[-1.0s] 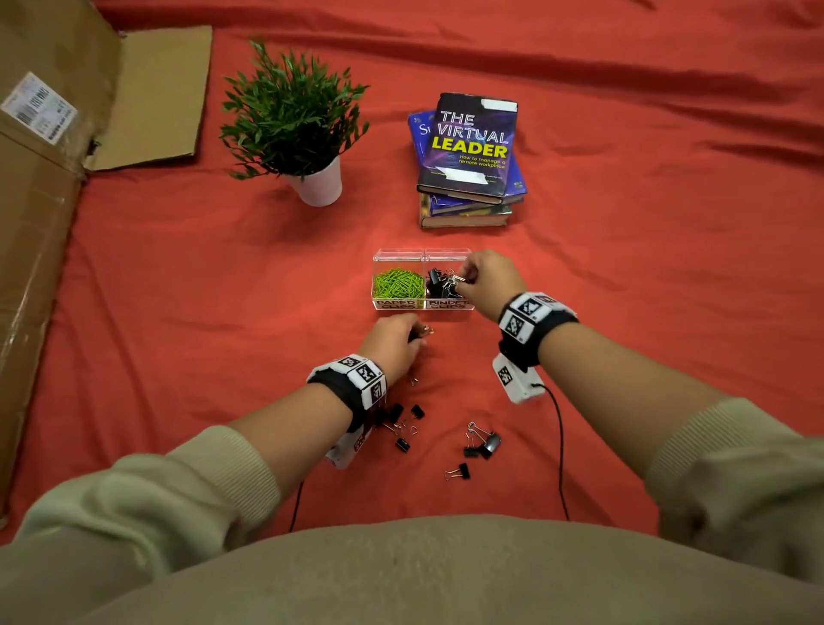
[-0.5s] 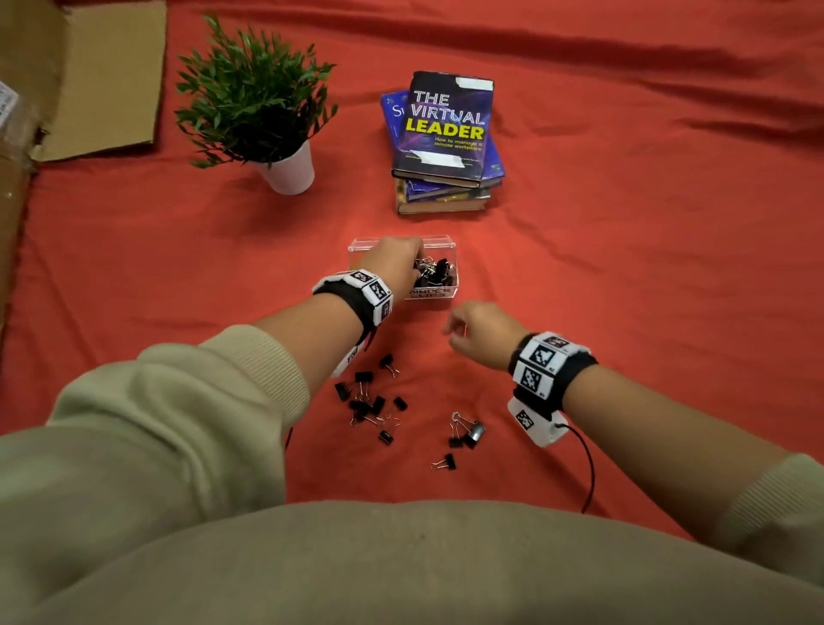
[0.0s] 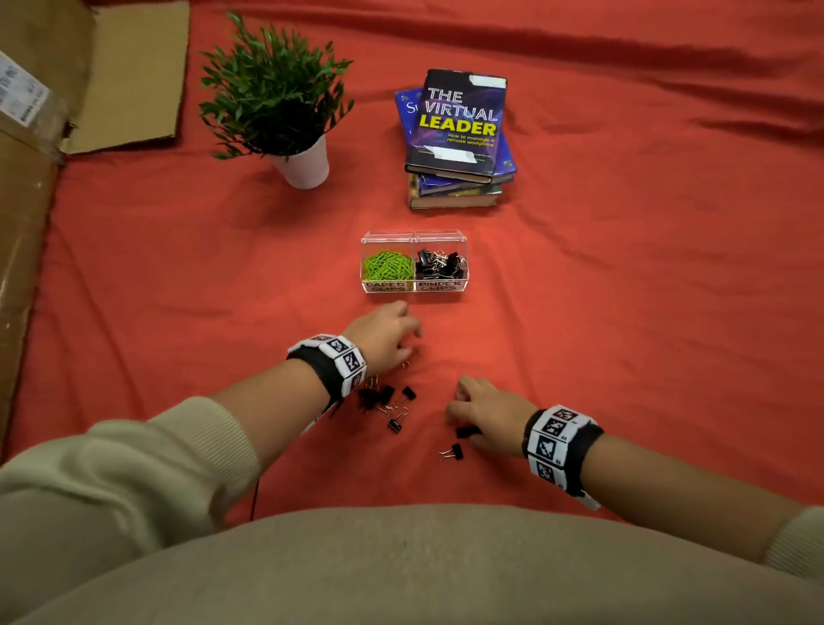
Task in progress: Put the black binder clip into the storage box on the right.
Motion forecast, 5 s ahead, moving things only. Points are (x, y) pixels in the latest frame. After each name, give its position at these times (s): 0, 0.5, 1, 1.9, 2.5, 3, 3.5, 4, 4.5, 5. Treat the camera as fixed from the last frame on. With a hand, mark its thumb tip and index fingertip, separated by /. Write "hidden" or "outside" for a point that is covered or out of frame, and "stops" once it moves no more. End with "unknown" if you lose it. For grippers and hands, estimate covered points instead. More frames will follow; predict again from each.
large black binder clip: (469, 430) (463, 381) (448, 259) hidden hidden hidden hidden hidden hidden hidden
black binder clip: (456, 451) (456, 451) (456, 451) (456, 451) (456, 451) (456, 451) (456, 451) (456, 451) (455, 454) (446, 431)
black binder clip: (408, 393) (408, 393) (408, 393) (418, 363) (425, 343) (459, 247) hidden hidden hidden hidden
black binder clip: (388, 361) (388, 361) (388, 361) (377, 367) (403, 279) (437, 262) hidden hidden hidden hidden
left hand: (410, 347)/(419, 336) (385, 358)/(391, 355) (361, 374)/(370, 356) (352, 384)/(349, 371) (406, 285)/(405, 273) (434, 261)/(427, 257) (395, 354)/(402, 347) (369, 401)/(375, 391) (369, 386)/(380, 374) (368, 397)/(362, 384)
right hand: (476, 434)/(452, 416) (466, 393)/(457, 381) (435, 259)/(437, 249) (381, 376)/(361, 359) (421, 351)/(422, 342) (453, 253)/(458, 246) (458, 318)/(450, 316) (469, 428)/(462, 417) (457, 449)/(458, 445) (402, 372)/(400, 358)

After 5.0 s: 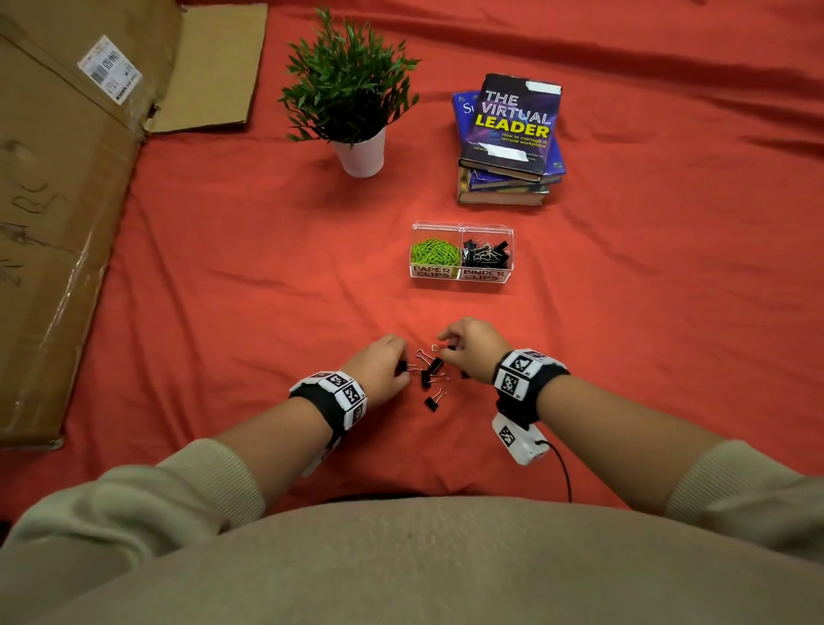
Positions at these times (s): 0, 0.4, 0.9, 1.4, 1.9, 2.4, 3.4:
black binder clip: (480, 413) (474, 394) (467, 371) (467, 371) (465, 370) (474, 353) hidden
black binder clip: (431, 403) (431, 403) (431, 403) (431, 403) (431, 403) (431, 403) (508, 285)
black binder clip: (435, 366) (438, 360) (489, 244) (494, 230) hidden hidden hidden
black binder clip: (426, 379) (426, 379) (426, 379) (426, 379) (426, 379) (451, 359) hidden
black binder clip: (402, 367) (418, 375) (427, 371) (449, 322) (478, 250) hidden hidden
left hand: (408, 372)/(402, 360) (424, 383)/(421, 370) (429, 378)/(425, 368) (452, 331)/(453, 329) (483, 252)/(481, 242) (449, 369)/(438, 353) (473, 243)/(478, 238)
right hand: (442, 352)/(440, 339) (437, 369)/(440, 360) (490, 250)/(494, 245) (496, 259)/(488, 254) (462, 380)/(462, 364) (483, 349)/(469, 347) (499, 293)/(501, 285)

